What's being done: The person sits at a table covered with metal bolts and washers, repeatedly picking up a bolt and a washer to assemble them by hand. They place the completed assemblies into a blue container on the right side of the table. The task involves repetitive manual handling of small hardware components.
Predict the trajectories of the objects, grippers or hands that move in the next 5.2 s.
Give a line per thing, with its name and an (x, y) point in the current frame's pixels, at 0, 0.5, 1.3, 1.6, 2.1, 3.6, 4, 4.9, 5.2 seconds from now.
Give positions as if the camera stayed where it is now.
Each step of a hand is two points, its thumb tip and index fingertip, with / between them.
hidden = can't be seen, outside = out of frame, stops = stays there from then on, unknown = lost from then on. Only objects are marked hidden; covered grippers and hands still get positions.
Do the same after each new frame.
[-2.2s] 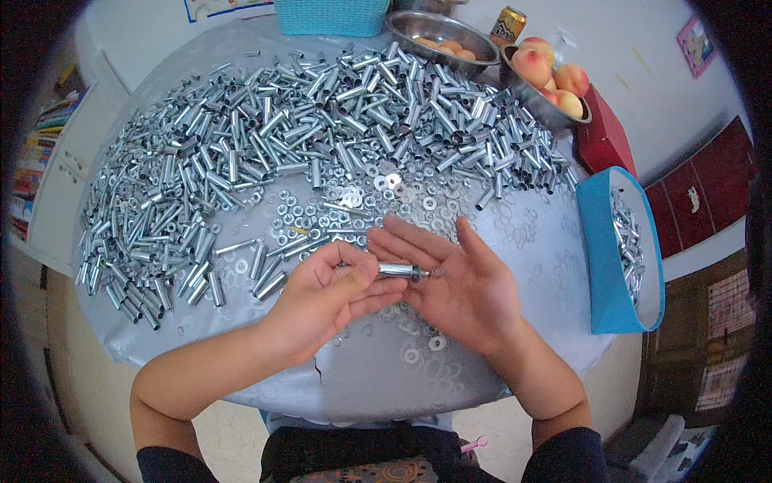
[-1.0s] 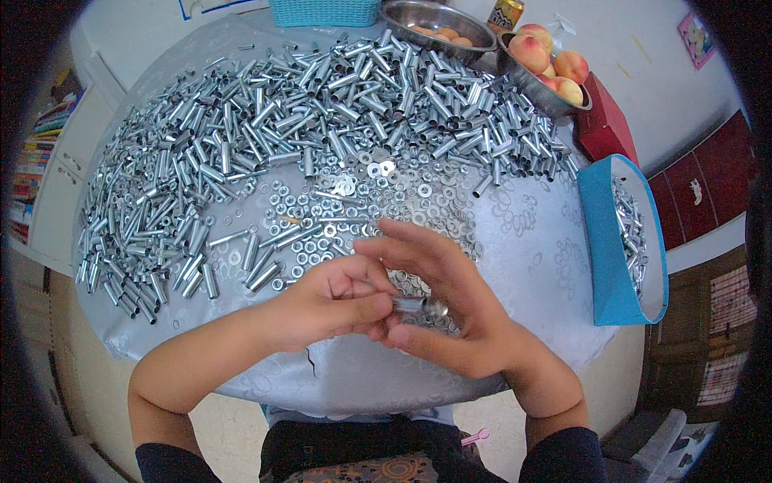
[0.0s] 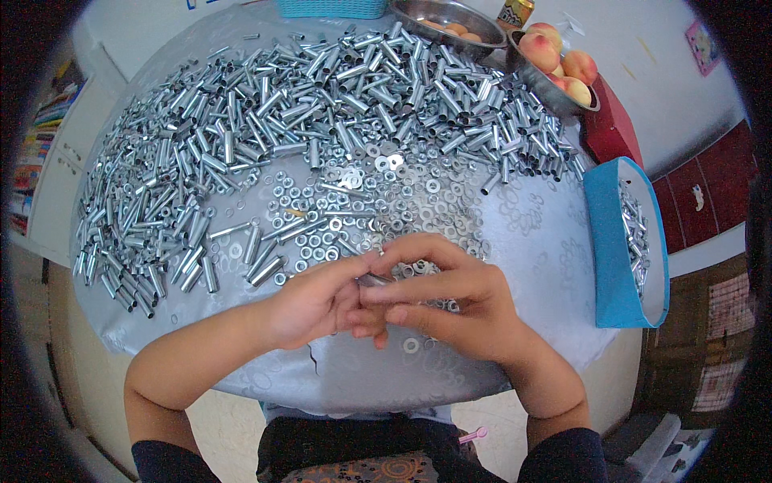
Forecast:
silver sleeve anchor bolt with washers: (373, 285) (343, 220) (354, 235) (373, 251) (377, 256) (386, 270) (379, 262) (388, 277) (388, 279)
small silver hex nut: hidden hidden (408, 243) (407, 249) (408, 255) (415, 271) (406, 267) (414, 280) (412, 280)
left hand: (370, 242)/(398, 287) (320, 191)/(313, 253) (336, 209)/(333, 260) (351, 221)/(346, 275) (357, 223)/(348, 281) (366, 259)/(365, 291) (357, 240)/(362, 281) (372, 259)/(376, 291) (371, 260)/(371, 294)
right hand: (398, 319)/(377, 296) (456, 233)/(458, 197) (410, 261)/(412, 234) (410, 269)/(413, 235) (409, 276)/(411, 244) (399, 294)/(405, 267) (398, 296)/(399, 250) (404, 299)/(408, 274) (405, 300)/(411, 285)

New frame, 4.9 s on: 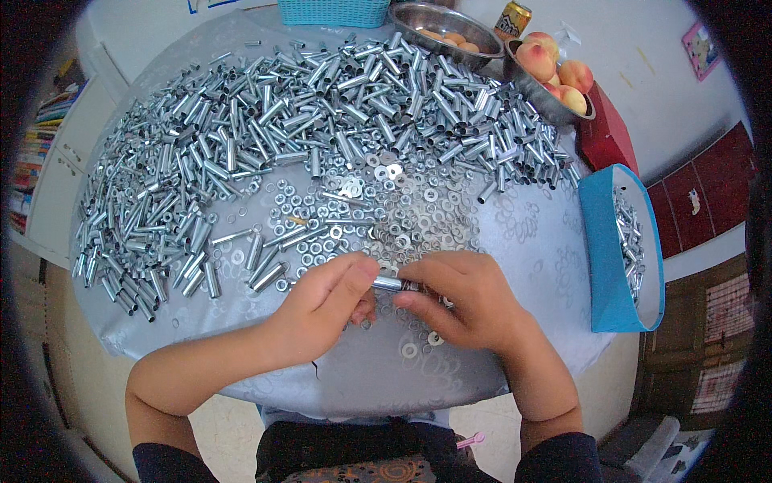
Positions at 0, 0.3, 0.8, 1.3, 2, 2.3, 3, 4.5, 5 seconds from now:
silver sleeve anchor bolt with washers: (387, 284) (388, 287) (389, 285) (392, 286) (392, 287) (384, 316) hidden hidden hidden
silver threaded bolt: hidden hidden hidden hidden hidden (360, 264) hidden (392, 284) (427, 279)
left hand: (372, 267)/(375, 297) (371, 268)/(371, 301) (371, 270)/(371, 299) (371, 269)/(374, 301) (377, 292)/(366, 291) (375, 333)/(363, 305) (380, 305)/(367, 272) (284, 178)/(291, 165) (317, 191)/(320, 165)
right hand: (403, 305)/(406, 282) (404, 306)/(409, 292) (408, 300)/(411, 288) (401, 295)/(404, 292) (399, 302)/(407, 282) (407, 300)/(421, 337) (623, 182)/(608, 174) (386, 292)/(381, 279) (425, 253)/(407, 229)

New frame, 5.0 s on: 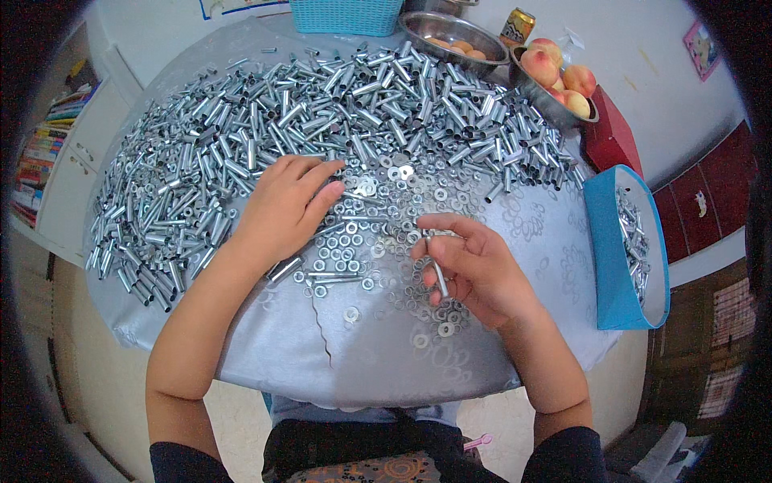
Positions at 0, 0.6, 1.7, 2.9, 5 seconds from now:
silver threaded bolt: (437, 270) (428, 248) (403, 296) (404, 257) (398, 248)
silver metal sleeve tube: (332, 158) (325, 185) (418, 280) (393, 248) (386, 239)
left hand: (333, 189)/(336, 166) (324, 194)/(320, 182) (401, 291)/(403, 259) (371, 233)/(377, 225) (366, 225)/(370, 221)
right hand: (434, 245)/(417, 225) (423, 255)/(421, 231) (412, 304)/(402, 228) (427, 260)/(427, 237) (427, 274)/(434, 252)

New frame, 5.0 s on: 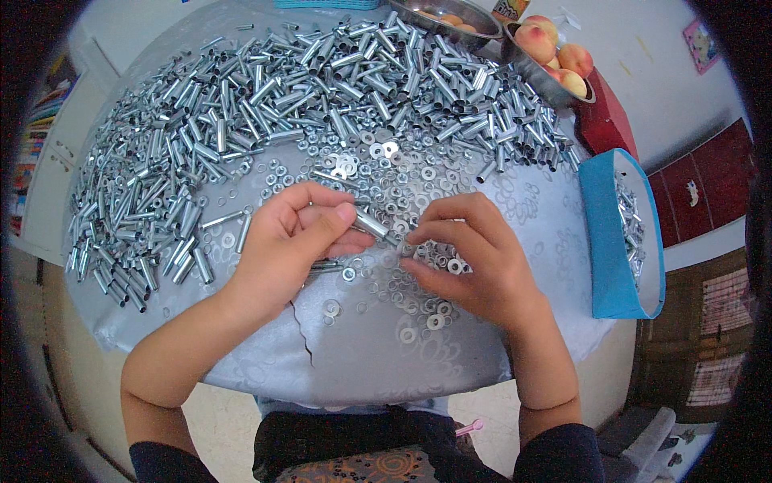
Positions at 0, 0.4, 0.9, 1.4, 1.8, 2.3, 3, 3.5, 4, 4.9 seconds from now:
silver threaded bolt: (381, 234) (395, 250) (378, 217) (379, 218) (381, 221) (384, 228) (384, 234) (385, 231) (373, 211) (378, 216)
silver metal sleeve tube: (368, 225) (383, 244) (368, 214) (370, 215) (371, 218) (375, 225) (377, 231) (377, 227) (368, 209) (369, 213)
flat silver washer: (404, 249) (398, 254) (384, 220) (386, 223) (390, 225) (392, 231) (395, 237) (396, 235) (386, 215) (389, 217)
small silver hex nut: (349, 274) (349, 274) (349, 274) (349, 274) (349, 274) (349, 274) (349, 274) (349, 274) (351, 278) (405, 229)
left hand: (345, 210)/(350, 204) (353, 228)/(365, 233) (336, 203)/(350, 210) (340, 205)/(354, 207) (340, 206)/(353, 211) (348, 212)/(356, 219) (350, 215)/(360, 224) (348, 210)/(356, 221) (335, 196)/(351, 208) (339, 199)/(351, 210)
right hand: (414, 263)/(422, 239) (412, 271)/(422, 241) (416, 257)/(416, 229) (409, 249)/(412, 232) (410, 245)/(416, 230) (419, 243)/(423, 229) (409, 250)/(419, 235) (412, 253)/(426, 233) (375, 297)/(364, 277) (413, 247)/(419, 215)

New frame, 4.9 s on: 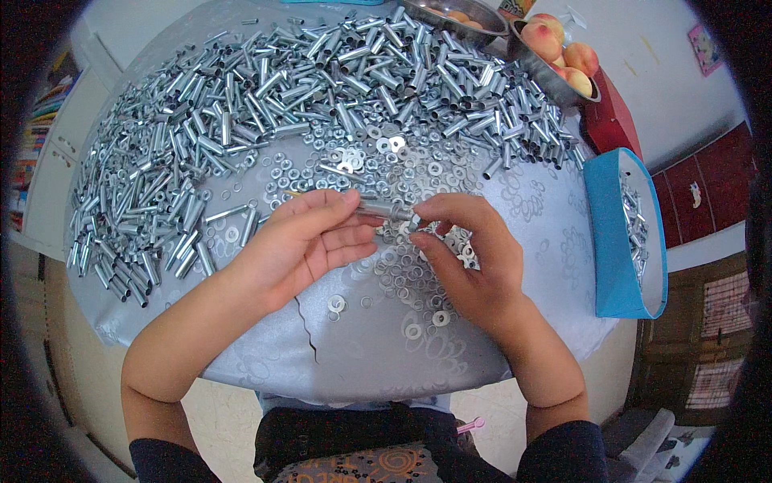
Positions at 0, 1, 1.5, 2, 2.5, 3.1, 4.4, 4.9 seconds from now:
silver threaded bolt: (385, 210) (390, 221) (392, 227) (398, 236) (389, 252) (393, 259) (395, 267) (397, 271)
silver metal sleeve tube: (376, 208) (382, 218) (386, 225) (393, 236) (383, 254) (389, 259) (390, 267) (393, 271)
flat silver washer: (396, 211) (400, 224) (405, 232) (415, 237) (399, 251) (404, 259) (403, 268) hidden
small silver hex nut: (414, 223) (414, 225) (416, 233) (414, 241) (412, 250) (412, 259) (410, 269) hidden
left hand: (346, 193)/(358, 205) (353, 207)/(361, 213) (358, 212)/(363, 220) (364, 222)/(364, 241) (370, 227)/(342, 292) (380, 239)/(351, 298) (383, 242)/(364, 298) (389, 247)/(356, 301)
right hand: (420, 242)/(427, 210) (415, 245)/(422, 217) (415, 250)/(427, 230) (420, 245)/(422, 238) (404, 273)/(407, 244) (402, 277)/(407, 255) (400, 291)/(402, 258) (402, 285)/(407, 263)

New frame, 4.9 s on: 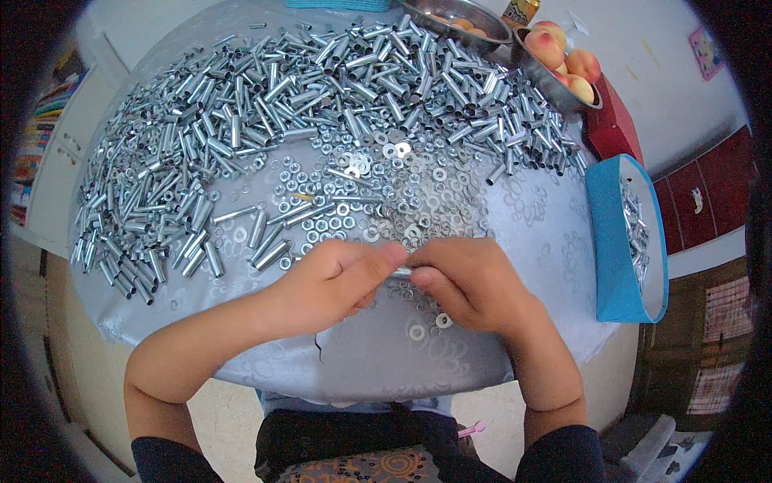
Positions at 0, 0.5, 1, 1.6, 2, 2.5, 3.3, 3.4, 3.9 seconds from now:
silver threaded bolt: (403, 273) (403, 267) (408, 253) (405, 249) (411, 258) (404, 260) (401, 257) (409, 255) (402, 268)
silver metal sleeve tube: (399, 273) (399, 267) (404, 253) (400, 247) (408, 258) (401, 259) (397, 256) (405, 254) (397, 267)
flat silver washer: hidden hidden hidden (418, 253) hidden hidden hidden (422, 260) (426, 275)
small silver hex nut: hidden hidden hidden (426, 256) hidden hidden hidden hidden (433, 276)
left hand: (396, 249)/(363, 302) (394, 244)/(368, 297) (388, 242)/(380, 270) (381, 239)/(370, 264) (388, 249)/(379, 270) (390, 264)/(383, 268) (390, 264)/(384, 262) (384, 255)/(379, 263) (389, 279)/(378, 266)
right hand: (408, 287)/(412, 265) (404, 286)/(409, 259) (414, 264)/(423, 257) (415, 269)/(425, 260) (419, 268)/(427, 259) (412, 281)/(424, 258) (414, 272)/(433, 292) (407, 275)/(432, 269) (410, 293)/(429, 294)

